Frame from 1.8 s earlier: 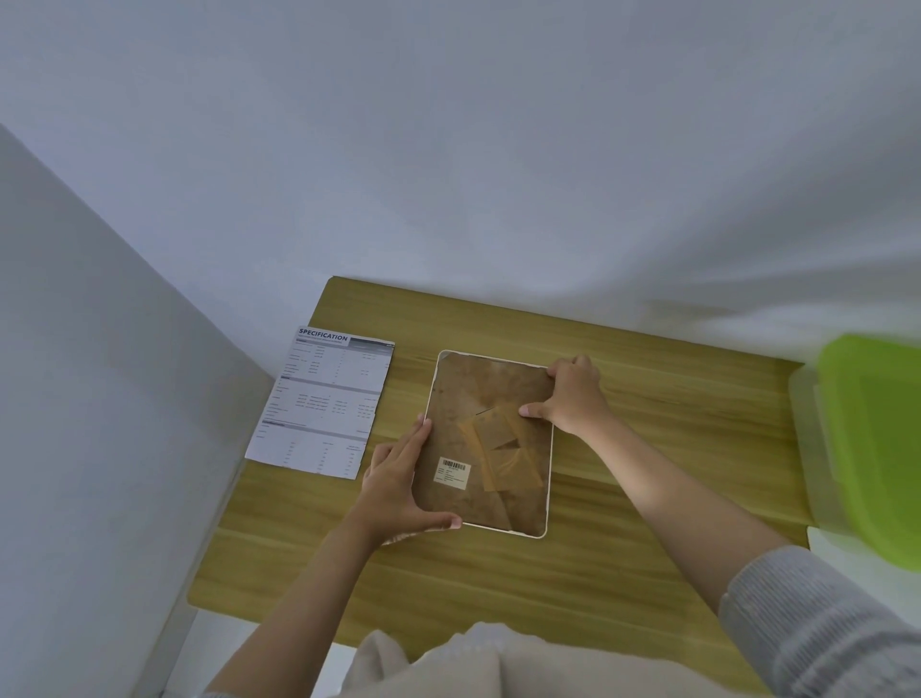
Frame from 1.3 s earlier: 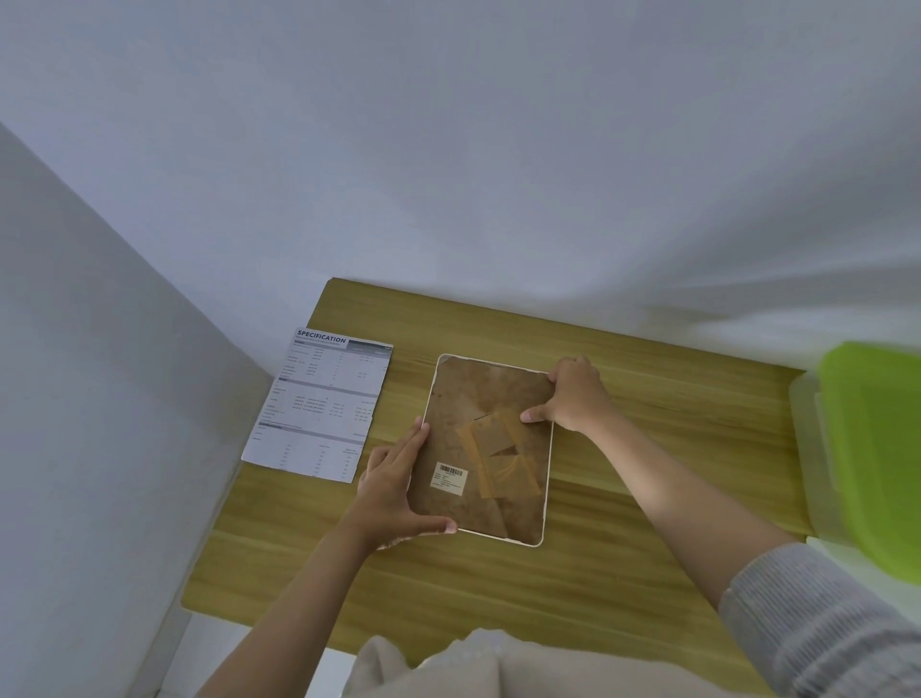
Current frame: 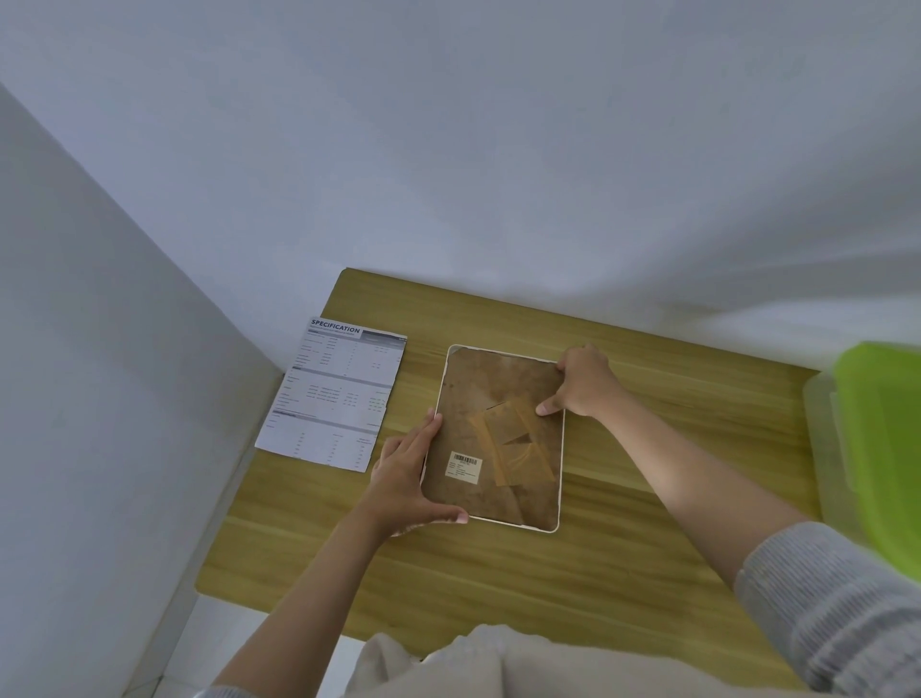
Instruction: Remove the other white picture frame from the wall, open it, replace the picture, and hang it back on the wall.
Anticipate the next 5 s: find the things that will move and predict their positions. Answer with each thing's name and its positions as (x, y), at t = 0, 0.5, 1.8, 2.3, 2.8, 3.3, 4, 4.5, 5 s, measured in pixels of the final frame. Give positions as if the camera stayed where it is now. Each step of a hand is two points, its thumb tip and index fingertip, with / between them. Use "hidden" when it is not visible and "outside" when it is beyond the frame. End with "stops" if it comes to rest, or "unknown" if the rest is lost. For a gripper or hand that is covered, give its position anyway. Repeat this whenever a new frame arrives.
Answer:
brown backing board: (495, 438) (495, 437) (497, 434) (497, 430) (499, 432) (497, 431) (543, 415) (675, 455) (674, 442)
left hand: (472, 526)/(441, 408) (472, 527)/(439, 409) (475, 523)/(430, 403) (475, 524)/(434, 413) (478, 528)/(438, 433) (472, 523)/(434, 418) (494, 499)/(474, 400) (649, 529)/(610, 446) (649, 516)/(612, 442)
right hand: (530, 411)/(561, 372) (529, 410)/(560, 366) (537, 411)/(564, 366) (542, 406)/(564, 360) (547, 456)/(565, 424) (536, 497)/(557, 459) (582, 485)/(610, 451) (722, 509)/(746, 486) (726, 496)/(731, 478)

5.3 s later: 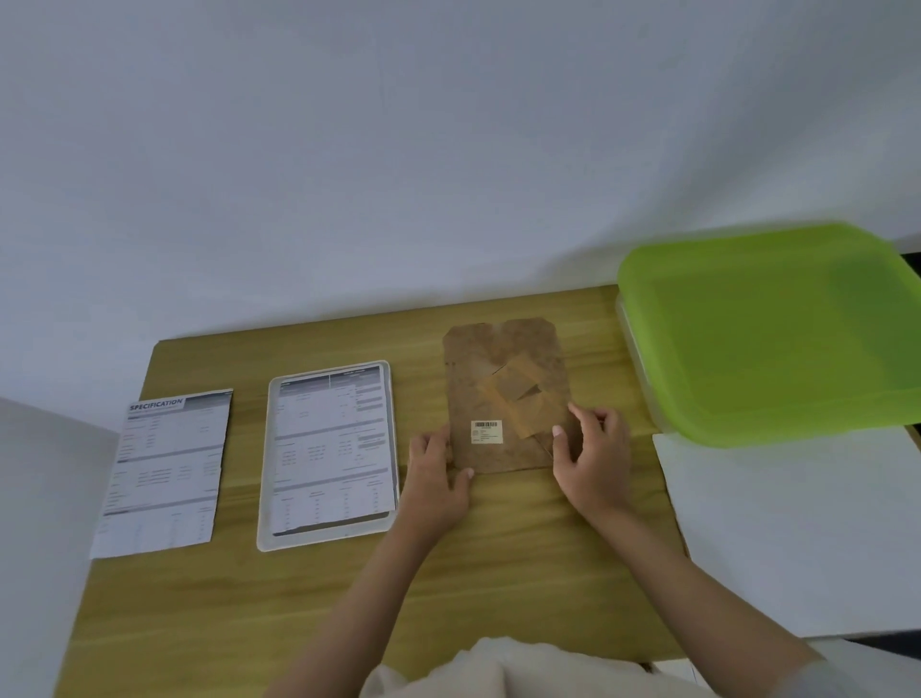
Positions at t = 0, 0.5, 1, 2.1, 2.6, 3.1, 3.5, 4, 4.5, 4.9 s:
printed sheet with tables: (331, 449) (331, 449) (345, 443) (382, 449) (629, 535) (735, 533) (733, 531) (739, 522) stops
left hand: (473, 468)/(450, 419) (319, 494)/(303, 452) (294, 506)/(283, 459) (317, 518)/(309, 472) (584, 603)/(594, 552) (725, 603)/(704, 541) (736, 600)/(702, 528) (688, 583)/(671, 536) (304, 544)/(292, 512) (104, 546)/(87, 519)
right hand: (559, 427)/(571, 409) (406, 433)/(417, 415) (361, 441)/(391, 421) (429, 465)/(430, 436) (702, 550)/(704, 516) (810, 541)/(806, 511) (806, 532)/(803, 503) (769, 525)/(774, 492) (380, 490)/(380, 467) (200, 488)/(219, 459)

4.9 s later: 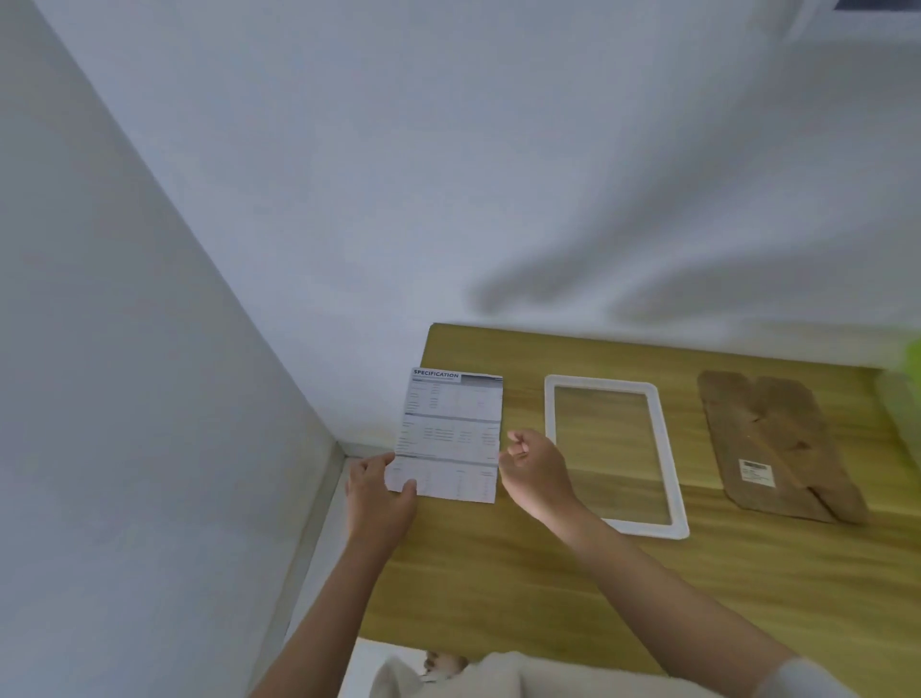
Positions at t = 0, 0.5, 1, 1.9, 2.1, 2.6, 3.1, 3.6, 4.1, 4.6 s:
brown backing board: (777, 445) (777, 445) (777, 445) (777, 445) (777, 445) (777, 445) (777, 445) (777, 443) (745, 446) (623, 450)
specification sheet with truck picture: (449, 433) (445, 431) (546, 422) (601, 454) (603, 454) (601, 452) (601, 452) (601, 452) (601, 452) hidden
left hand: (412, 481)/(392, 454) (407, 482)/(395, 447) (506, 468)/(505, 433) (568, 506)/(553, 472) (568, 505)/(553, 472) (610, 485)/(593, 454) (768, 498)/(729, 465) (746, 485)/(715, 449) (705, 497)/(681, 458) (579, 497)/(564, 465)
right hand: (506, 451)/(510, 431) (483, 447)/(484, 421) (596, 442)/(597, 410) (654, 476)/(659, 447) (654, 474)/(660, 446) (693, 475)/(695, 448) (835, 479)/(854, 461) (817, 476)/(831, 457) (793, 481)/(814, 455) (665, 474)/(688, 448)

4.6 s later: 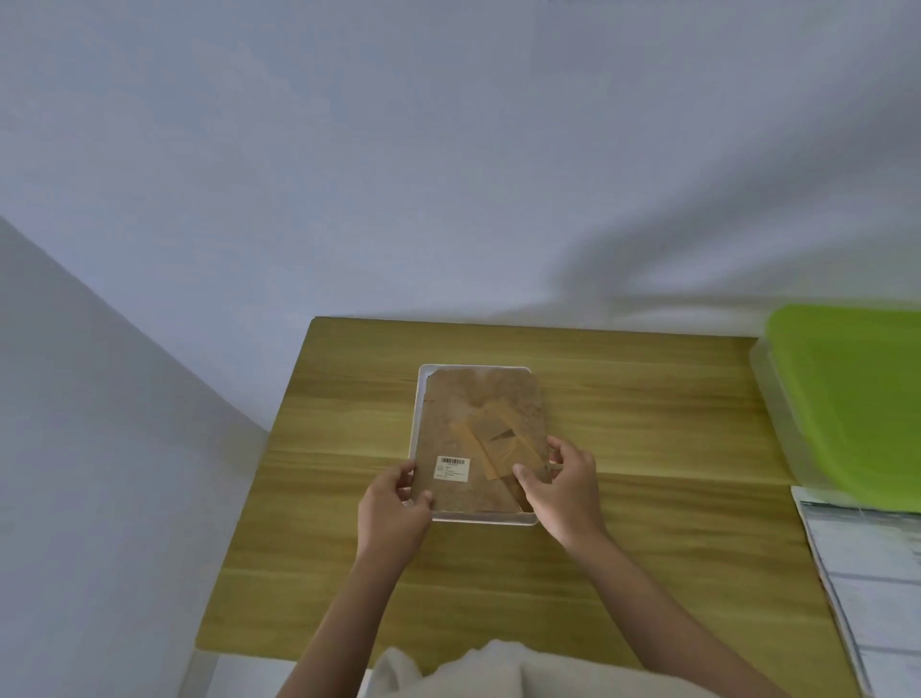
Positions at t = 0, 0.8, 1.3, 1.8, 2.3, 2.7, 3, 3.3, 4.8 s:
small white picture frame: (473, 442) (473, 442) (468, 434) (471, 435) (470, 435) (466, 434) (470, 441) (455, 415) (577, 333)
brown backing board: (481, 440) (468, 437) (470, 435) (472, 437) (472, 438) (468, 436) (472, 443) (459, 417) hidden
left hand: (427, 493)/(419, 460) (410, 492)/(408, 459) (413, 492)/(417, 443) (413, 493)/(418, 442) (413, 493)/(417, 441) (413, 493)/(415, 443) (406, 490)/(413, 445) (389, 472)/(394, 427) (479, 407)/(479, 348)
right hand: (517, 462)/(548, 434) (499, 466)/(531, 435) (498, 471)/(531, 435) (504, 390)/(520, 362) (505, 391)/(519, 367) (506, 452)/(523, 415) (496, 476)/(528, 443) (484, 463)/(518, 422) (666, 348)/(685, 286)

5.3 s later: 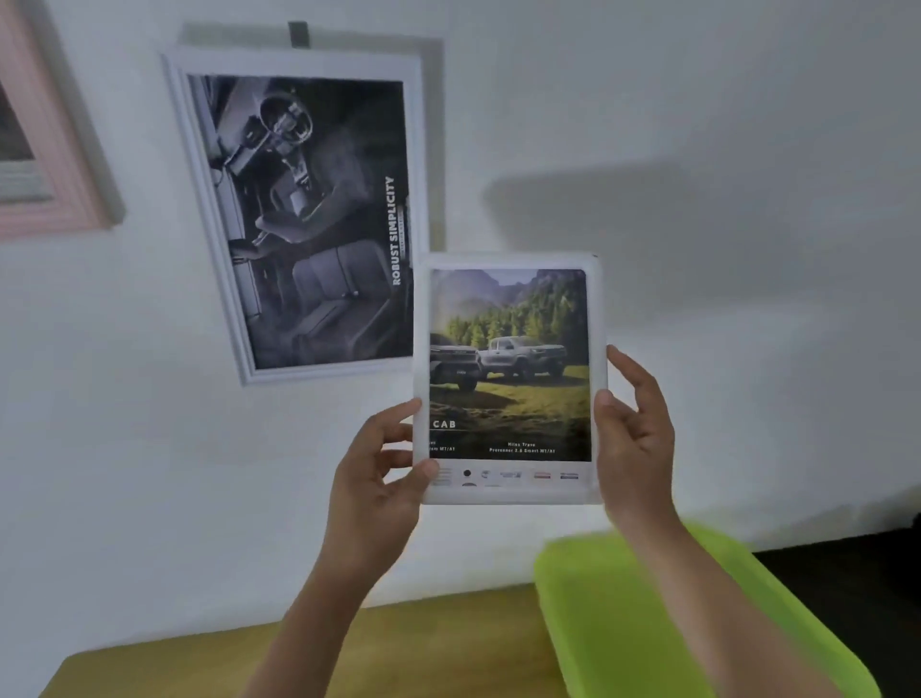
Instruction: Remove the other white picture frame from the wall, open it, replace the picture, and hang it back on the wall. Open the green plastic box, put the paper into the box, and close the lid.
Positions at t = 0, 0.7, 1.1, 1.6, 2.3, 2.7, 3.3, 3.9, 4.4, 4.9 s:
small white picture frame: (511, 377) (637, 28) (631, 56) (628, 54) (628, 51) (628, 51) hidden hidden hidden hidden
specification sheet with truck picture: (511, 377) (637, 28) (631, 56) (628, 54) (628, 51) (628, 51) hidden hidden hidden hidden
green plastic lid: (691, 633) (691, 633) (691, 633) (691, 633) (691, 633) (691, 633) (661, 623) (648, 609) (478, 662) outside
left hand: (433, 466)/(425, 406) (544, 126)/(545, 52) (542, 154)/(543, 87) (541, 154)/(539, 96) (544, 204)/(519, 136) (568, 398)/(538, 363) (614, 656)/(571, 618) (609, 669)/(563, 609) outside/(354, 682) outside
right hand: (598, 393)/(598, 349) (698, 60)/(701, 17) (689, 85)/(692, 45) (672, 124)/(686, 83) (662, 149)/(701, 98) (691, 348)/(714, 315) (778, 606)/(797, 582) (773, 610)/(798, 581) (583, 658)/(616, 614) outside/(466, 673)

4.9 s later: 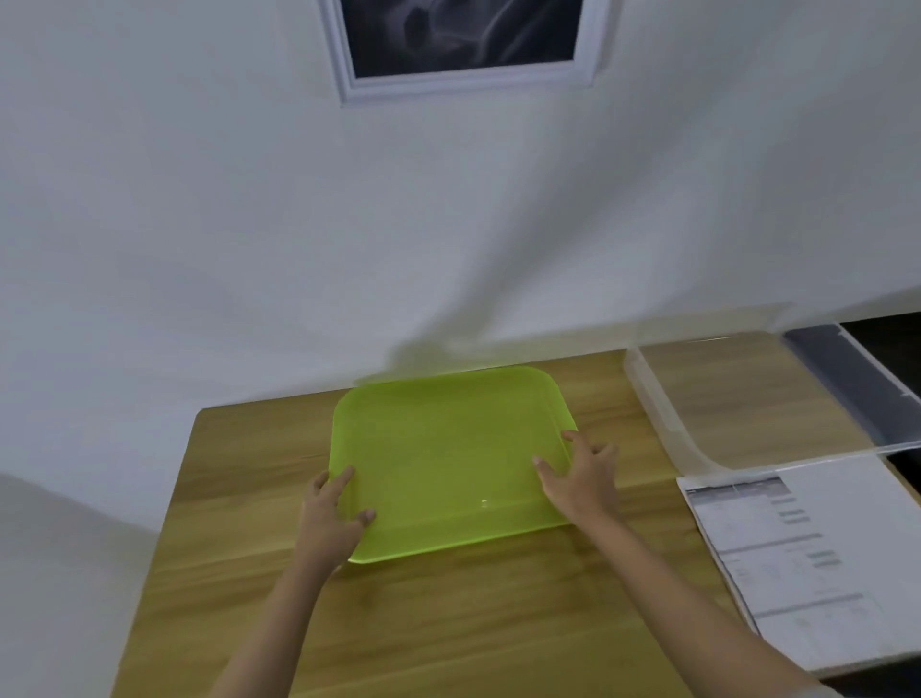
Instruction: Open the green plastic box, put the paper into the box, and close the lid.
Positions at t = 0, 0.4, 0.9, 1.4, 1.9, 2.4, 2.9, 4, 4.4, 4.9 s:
printed sheet with tables: (781, 567) (781, 567) (781, 567) (774, 573) (827, 611) (907, 539) (732, 399) (709, 403) stops
stack of white paper: (840, 554) (840, 554) (840, 554) (817, 558) (860, 588) outside (765, 395) (758, 397) stops
left hand: (373, 514)/(351, 470) (367, 513)/(354, 466) (550, 527)/(542, 484) (754, 597)/(723, 560) (808, 634)/(791, 600) (890, 558)/(875, 521) (712, 402)/(699, 381) (719, 389)/(697, 371) (543, 429)/(530, 412) (378, 495)/(340, 477)
right hand: (534, 458)/(564, 432) (527, 462)/(559, 437) (739, 577)/(760, 560) (839, 635)/(898, 640) (916, 687)/outside outside (799, 426)/(858, 407) (775, 425)/(773, 408) (640, 424)/(641, 399) (538, 461)/(568, 433)

